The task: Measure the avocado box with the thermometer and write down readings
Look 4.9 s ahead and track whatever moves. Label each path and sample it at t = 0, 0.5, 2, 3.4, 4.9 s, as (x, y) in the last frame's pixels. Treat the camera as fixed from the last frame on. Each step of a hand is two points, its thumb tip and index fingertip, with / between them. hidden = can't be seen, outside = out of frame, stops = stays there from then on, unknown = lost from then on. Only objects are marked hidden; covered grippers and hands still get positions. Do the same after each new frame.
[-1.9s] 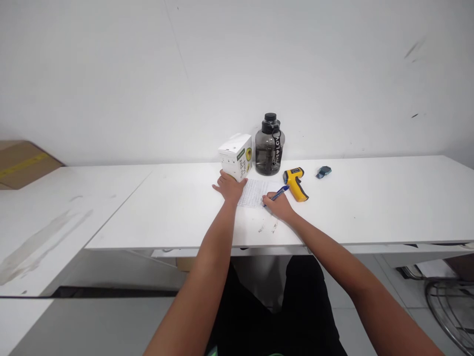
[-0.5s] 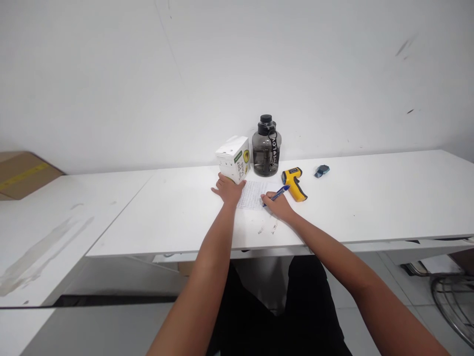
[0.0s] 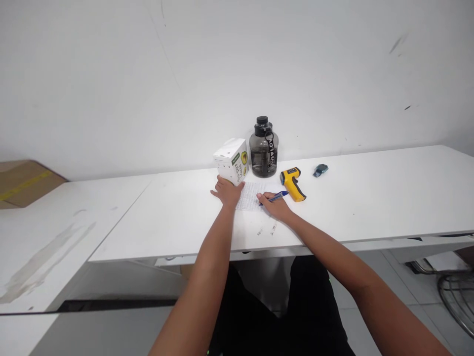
white avocado box: (231, 161) (232, 162) (227, 165) (246, 164) (248, 167)
yellow infrared thermometer: (292, 183) (292, 183) (292, 183) hidden (269, 177)
blue pen: (274, 198) (273, 201) (257, 189) stops
sheet of paper with handwriting: (257, 197) (257, 196) (252, 209) stops
left hand: (243, 183)/(218, 176) (243, 182)/(219, 175) (236, 176)/(220, 179) (240, 179)/(230, 169) (241, 181)/(231, 169)
right hand: (256, 193)/(263, 205) (253, 198)/(257, 206) (271, 185)/(269, 179) unknown

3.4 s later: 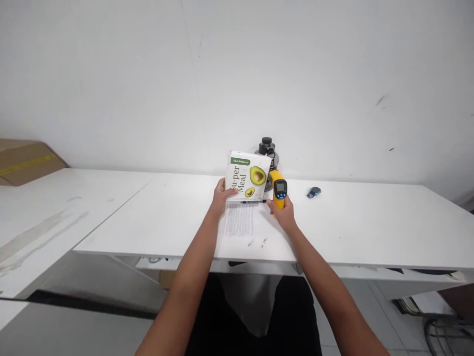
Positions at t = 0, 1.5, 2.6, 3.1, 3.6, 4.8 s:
white avocado box: (247, 177) (249, 179) (249, 180) (227, 175) (222, 175) (235, 177)
yellow infrared thermometer: hidden (266, 192) (268, 192) (283, 189) (285, 191) (286, 197)
blue pen: (254, 202) (254, 202) (254, 202) (254, 202) (254, 202) (279, 202)
left hand: (239, 190)/(232, 180) (240, 191)/(232, 179) (240, 192)/(233, 180) (231, 185)/(218, 182) (226, 184)/(215, 187) (238, 190)/(225, 183)

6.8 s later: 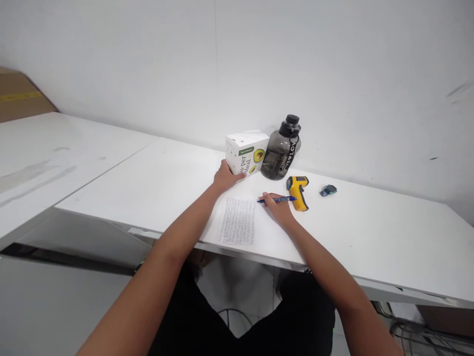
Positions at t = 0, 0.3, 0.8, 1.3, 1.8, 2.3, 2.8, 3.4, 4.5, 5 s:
blue pen: (277, 200) (276, 199) (276, 199) (276, 198) (276, 198) (276, 198) (276, 198) (281, 201) (259, 211) (247, 210)
sheet of paper with handwriting: (247, 222) (247, 222) (247, 222) (247, 222) (247, 222) (247, 222) (247, 222) (253, 212) stops
right hand: (263, 192)/(260, 201) (263, 193)/(259, 201) (264, 194)/(261, 202) (265, 194)/(262, 202) (265, 193)/(262, 202) (266, 192)/(263, 201) (266, 192)/(264, 201) (276, 191)/(270, 183) (266, 203)/(260, 195) (273, 194)/(272, 187)

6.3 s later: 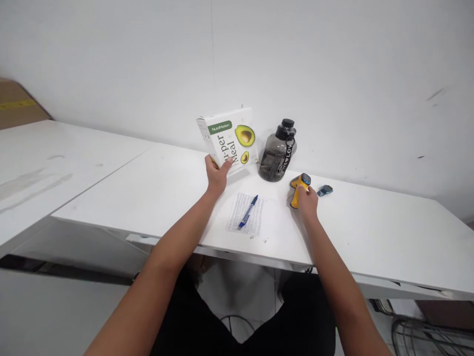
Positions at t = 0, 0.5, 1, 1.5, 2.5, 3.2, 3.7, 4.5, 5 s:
white avocado box: (228, 144) (233, 138) (262, 156) (267, 157) (263, 157) (234, 153) (238, 153) stops
yellow infrared thermometer: (300, 188) (319, 187) (283, 187) (287, 187) (287, 184) (302, 179) (294, 181) (289, 186) (290, 189)
blue pen: (248, 213) (248, 213) (248, 213) (248, 213) (248, 213) (248, 213) (248, 213) (248, 213) (258, 218)
left hand: (231, 156)/(219, 156) (232, 161)/(221, 152) (252, 177)/(238, 157) (254, 180)/(242, 159) (251, 179)/(236, 157) (235, 165)/(220, 161) (239, 169)/(223, 162) stops
right hand: (300, 184)/(303, 185) (296, 188)/(301, 184) (272, 203)/(278, 199) (276, 204)/(282, 202) (275, 200)/(282, 197) (288, 183)/(292, 189) (285, 189)/(296, 182) (286, 195)/(291, 186) (273, 207)/(259, 202)

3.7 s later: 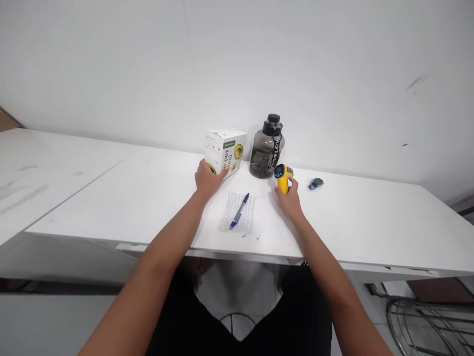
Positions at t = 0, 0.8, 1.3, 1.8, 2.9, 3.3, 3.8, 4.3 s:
blue pen: (239, 212) (239, 212) (249, 217) (243, 199) (272, 191) stops
right hand: (276, 185)/(286, 177) (277, 191)/(282, 182) (265, 204)/(250, 200) (262, 195)/(259, 195) (258, 194)/(260, 198) stops

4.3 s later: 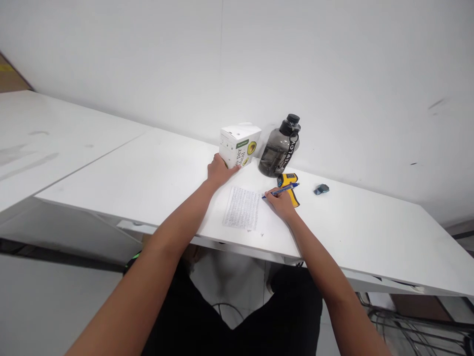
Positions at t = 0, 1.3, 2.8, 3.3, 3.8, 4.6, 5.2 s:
white avocado box: (240, 146) (240, 146) (238, 148) (235, 144) (263, 159) stops
yellow infrared thermometer: (288, 186) (288, 186) (287, 183) (292, 174) (286, 176) stops
blue pen: (281, 191) (283, 191) (257, 200) stops
left hand: (240, 167)/(225, 158) (240, 167)/(225, 157) (239, 167)/(224, 159) (236, 156)/(222, 152) (251, 169)/(243, 154) stops
right hand: (266, 192)/(267, 197) (268, 192)/(269, 196) (280, 191)/(291, 186) (282, 186)/(292, 175) (284, 194)/(280, 197) stops

